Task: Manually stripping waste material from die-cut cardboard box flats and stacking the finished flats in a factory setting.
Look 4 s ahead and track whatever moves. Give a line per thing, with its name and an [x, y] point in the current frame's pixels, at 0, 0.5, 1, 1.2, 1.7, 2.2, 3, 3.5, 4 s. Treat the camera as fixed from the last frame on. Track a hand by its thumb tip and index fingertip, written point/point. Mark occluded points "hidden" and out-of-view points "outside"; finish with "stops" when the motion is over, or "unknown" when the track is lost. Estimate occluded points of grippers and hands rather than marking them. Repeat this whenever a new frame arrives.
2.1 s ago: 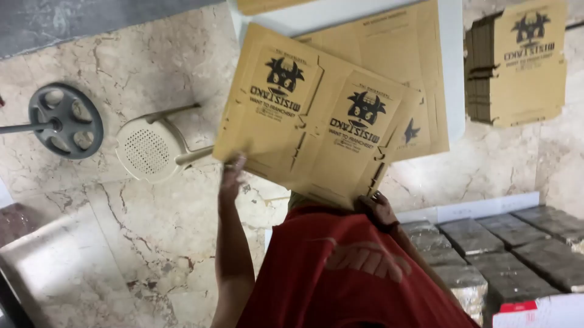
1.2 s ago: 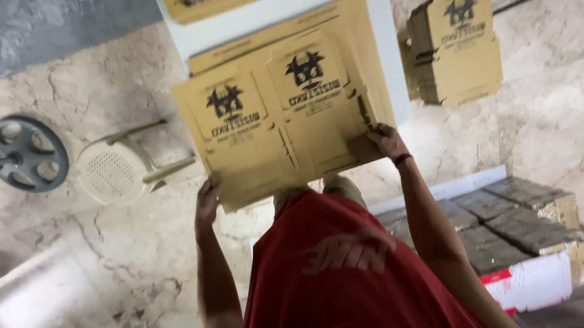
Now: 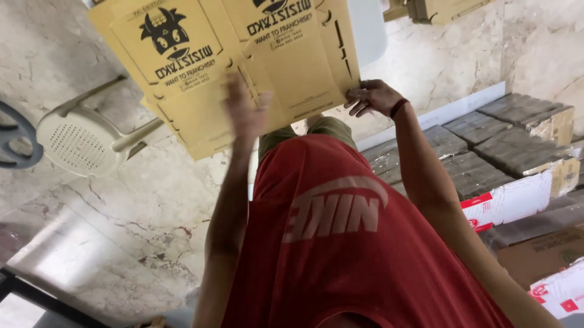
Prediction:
die-cut printed cardboard sheets: [239, 56] [234, 57] [234, 57] [234, 57] [234, 57] [240, 54] [238, 66] stops
left hand: [268, 91]/[234, 71] [313, 72]/[328, 30] [318, 87]/[332, 45] [315, 87]/[330, 46] [316, 89]/[330, 46] [312, 84]/[327, 45] [297, 117]/[315, 97] [268, 98]/[308, 103] [269, 96]/[308, 94]
right hand: [349, 91]/[349, 92] [349, 90]/[355, 102] [345, 94]/[346, 90] [345, 96]/[346, 92] [335, 96]/[338, 105] [340, 101]/[357, 114] [293, 117]/[290, 125] [284, 115]/[284, 133] [266, 127]/[265, 138]

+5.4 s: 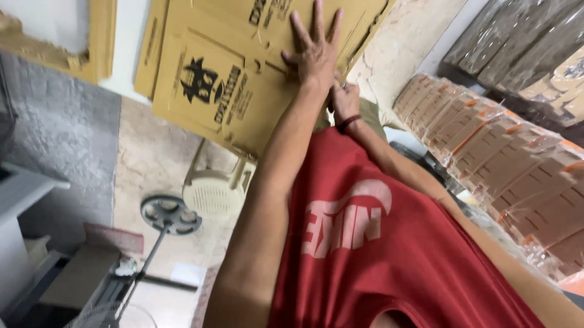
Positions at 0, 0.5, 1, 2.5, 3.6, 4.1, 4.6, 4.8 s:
die-cut printed cardboard sheets: [265, 55] [265, 48] [266, 45] [250, 46] stops
printed cardboard box flats: [287, 20] [287, 20] [287, 20] outside outside outside outside outside
left hand: [312, 59]/[340, 10] [319, 64]/[337, 13] [316, 53]/[327, 22] [256, 43]/[278, 53] outside [221, 38]/[210, 27] outside outside
right hand: [330, 75]/[331, 98] [326, 84]/[328, 105] outside outside outside outside outside outside

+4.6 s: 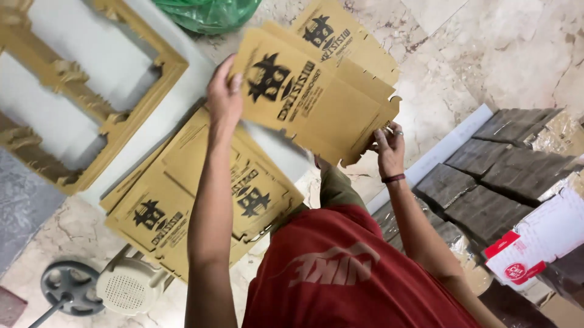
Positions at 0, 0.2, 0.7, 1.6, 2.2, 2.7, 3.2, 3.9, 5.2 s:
die-cut printed cardboard sheets: [201, 202] [201, 202] [201, 202] [201, 202] [196, 207] [185, 210] [184, 208] [190, 197] [196, 206]
printed cardboard box flats: [315, 98] [342, 68] [342, 55] [352, 64] stops
left hand: [235, 77]/[234, 55] [286, 33]/[291, 14] [305, 31]/[290, 7] [228, 104]/[222, 91] [183, 131]/[181, 125] [151, 166]/[147, 167] [159, 176]/[155, 178] unknown
right hand: [378, 130]/[385, 126] [390, 106]/[396, 103] [384, 73]/[411, 64] [378, 109]/[390, 97] [275, 202]/[282, 187] [278, 194]/[281, 186] [274, 193]/[278, 186] [278, 197]/[290, 188] [280, 210]/[287, 203]

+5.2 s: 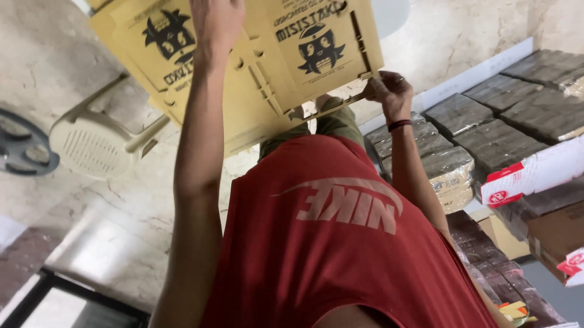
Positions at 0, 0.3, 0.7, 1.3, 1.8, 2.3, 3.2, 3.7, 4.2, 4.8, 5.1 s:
die-cut printed cardboard sheets: [248, 50] [258, 72] [270, 81] [257, 92] [249, 82] [255, 80] [238, 87] [252, 88] [257, 78] [250, 67] [246, 68]
right hand: [373, 79]/[379, 74] [380, 82]/[384, 77] [386, 90]/[386, 90] [394, 98]/[399, 103] [393, 86]/[395, 88] [388, 81]/[386, 81] [293, 120]/[287, 113] [284, 122]/[288, 125] [300, 117]/[303, 130] [300, 114]/[306, 113] [298, 115]/[303, 115]

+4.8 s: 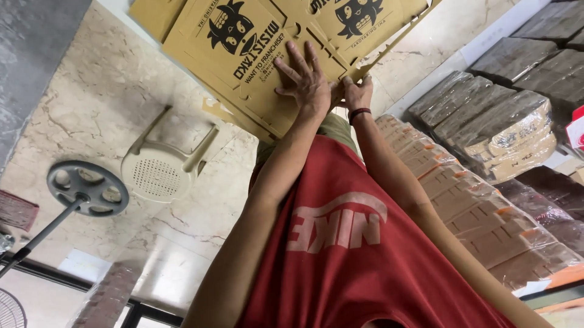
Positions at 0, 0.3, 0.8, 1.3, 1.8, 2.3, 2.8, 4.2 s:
die-cut printed cardboard sheets: [297, 29] [294, 30] [303, 31] [311, 33] [307, 34] [310, 37] [306, 49] [279, 67]
left hand: [335, 84]/[306, 42] [329, 88]/[304, 43] [315, 85]/[307, 40] [343, 86]/[305, 45] [314, 91]/[304, 47] [333, 89]/[303, 47] [318, 95]/[308, 54] [293, 122]/[315, 87]
right hand: [348, 76]/[353, 75] [347, 77]/[352, 78] [354, 80]/[359, 78] [354, 78]/[357, 97] [350, 87]/[348, 93] [336, 99]/[340, 112] [332, 106]/[330, 116] [293, 137]/[295, 134]

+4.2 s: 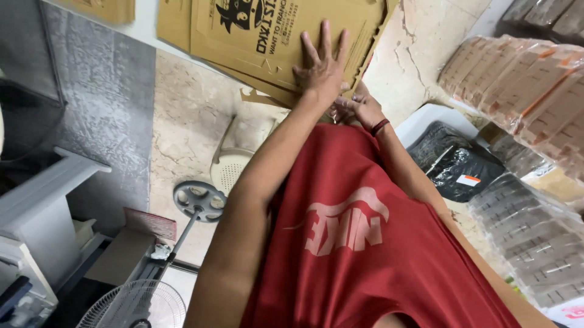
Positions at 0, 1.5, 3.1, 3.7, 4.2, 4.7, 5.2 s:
die-cut printed cardboard sheets: [297, 23] outside outside outside outside outside outside
left hand: [333, 79]/[345, 29] [334, 68]/[358, 23] outside [289, 71]/[269, 85] [303, 66]/[274, 57] [305, 72]/[272, 71] [309, 80]/[269, 75]
right hand: [335, 95]/[338, 92] [348, 76]/[349, 100] outside outside outside outside outside

